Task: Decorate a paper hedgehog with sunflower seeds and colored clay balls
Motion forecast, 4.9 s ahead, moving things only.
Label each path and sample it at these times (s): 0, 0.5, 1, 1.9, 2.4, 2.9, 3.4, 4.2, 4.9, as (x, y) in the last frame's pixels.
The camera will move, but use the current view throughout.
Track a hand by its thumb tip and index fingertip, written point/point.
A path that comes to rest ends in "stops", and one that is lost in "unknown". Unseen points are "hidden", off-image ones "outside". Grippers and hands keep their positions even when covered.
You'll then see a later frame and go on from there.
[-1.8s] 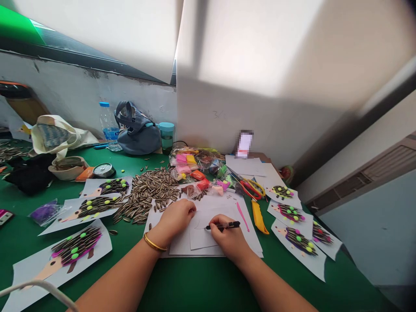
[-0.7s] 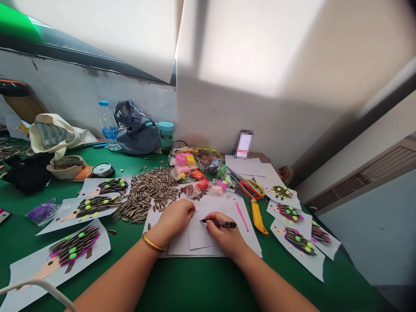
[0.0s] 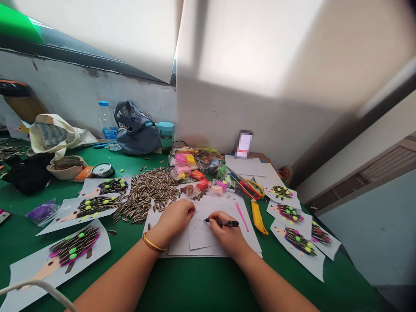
black pen: (222, 223) (222, 224) (220, 223) (229, 217) (230, 224) (226, 226) (237, 217) stops
right hand: (211, 220)/(208, 221) (212, 222)/(209, 225) (210, 220)/(205, 220) (220, 214)/(216, 215) (218, 221)/(215, 224) (215, 224)/(211, 227) (228, 216)/(225, 219) stops

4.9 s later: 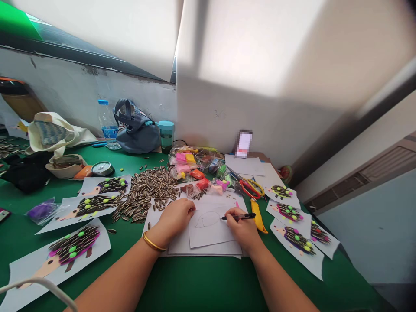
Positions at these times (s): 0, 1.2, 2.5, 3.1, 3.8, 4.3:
black pen: (238, 217) (230, 225) (232, 223) (236, 220) stops
right hand: (228, 215)/(226, 219) (218, 224)/(215, 227) (220, 221)/(218, 225) (226, 219)/(222, 222) stops

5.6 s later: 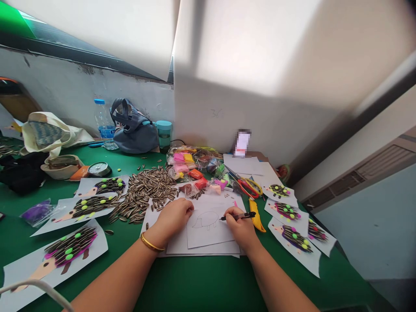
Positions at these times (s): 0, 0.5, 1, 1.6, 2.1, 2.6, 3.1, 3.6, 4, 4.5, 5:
black pen: (238, 217) (238, 216) (234, 219) (221, 225) (223, 224) (224, 222) (222, 226) (216, 230) stops
right hand: (228, 215)/(225, 218) (228, 215)/(225, 218) (222, 215)/(219, 211) (211, 222)/(206, 221) (214, 221)/(208, 220) (216, 219)/(209, 217) (212, 223)/(206, 221) (208, 228)/(200, 226) stops

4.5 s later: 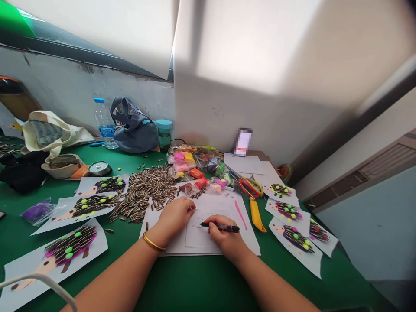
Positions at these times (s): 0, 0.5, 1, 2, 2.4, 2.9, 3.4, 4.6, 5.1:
black pen: (220, 227) (217, 229) (228, 221) (243, 230) (243, 230) (243, 230) (243, 230) (243, 230) hidden
right hand: (211, 225)/(203, 224) (210, 226)/(202, 226) (217, 216)/(211, 214) (229, 200)/(223, 195) (221, 192)/(217, 187) (222, 195)/(218, 191) (228, 186)/(220, 178) (223, 193)/(217, 189) (217, 197)/(211, 193)

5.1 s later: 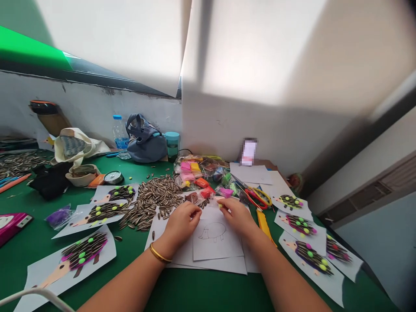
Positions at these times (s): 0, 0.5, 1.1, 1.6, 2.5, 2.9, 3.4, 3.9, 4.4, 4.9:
small clear bag of peach clay: (215, 204) (213, 204) (210, 207) (211, 210) (210, 208) (209, 209) (209, 208) (212, 210) (212, 207) (208, 219)
left hand: (198, 213)/(201, 215) (198, 214)/(201, 216) (201, 207)/(202, 203) (205, 211)/(198, 211) (202, 208)/(202, 209) (202, 206)/(205, 201) (204, 208)/(205, 200) (200, 204)/(204, 204) (205, 209)/(202, 200) (206, 215)/(204, 217)
right hand: (223, 207)/(216, 202) (224, 209)/(216, 206) (218, 212)/(214, 205) (214, 213)/(214, 209) (216, 208)/(215, 206) (216, 209)/(213, 207) (218, 208)/(215, 207) (222, 204)/(220, 206) (218, 206)/(218, 195) (204, 224)/(212, 222)

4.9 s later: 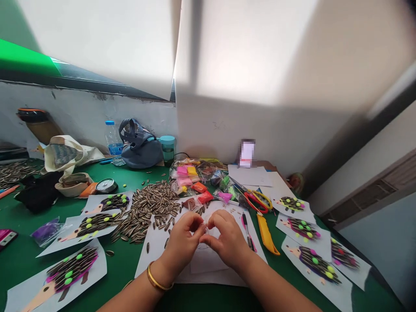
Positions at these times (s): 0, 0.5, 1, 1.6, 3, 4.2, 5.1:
small clear bag of peach clay: (206, 227) (205, 220) (208, 214) (206, 215) (209, 223) stops
left hand: (204, 224)/(203, 226) (200, 226)/(203, 229) (206, 226)/(205, 223) (206, 222)/(205, 216) (206, 225)/(206, 226) (200, 220)/(205, 215) (201, 219)/(202, 220)
right hand: (201, 235)/(210, 232) (211, 226)/(209, 229) (213, 226)/(209, 223) (212, 223)/(210, 213) (210, 223)/(209, 224) (213, 218)/(212, 217) (215, 217)/(213, 216)

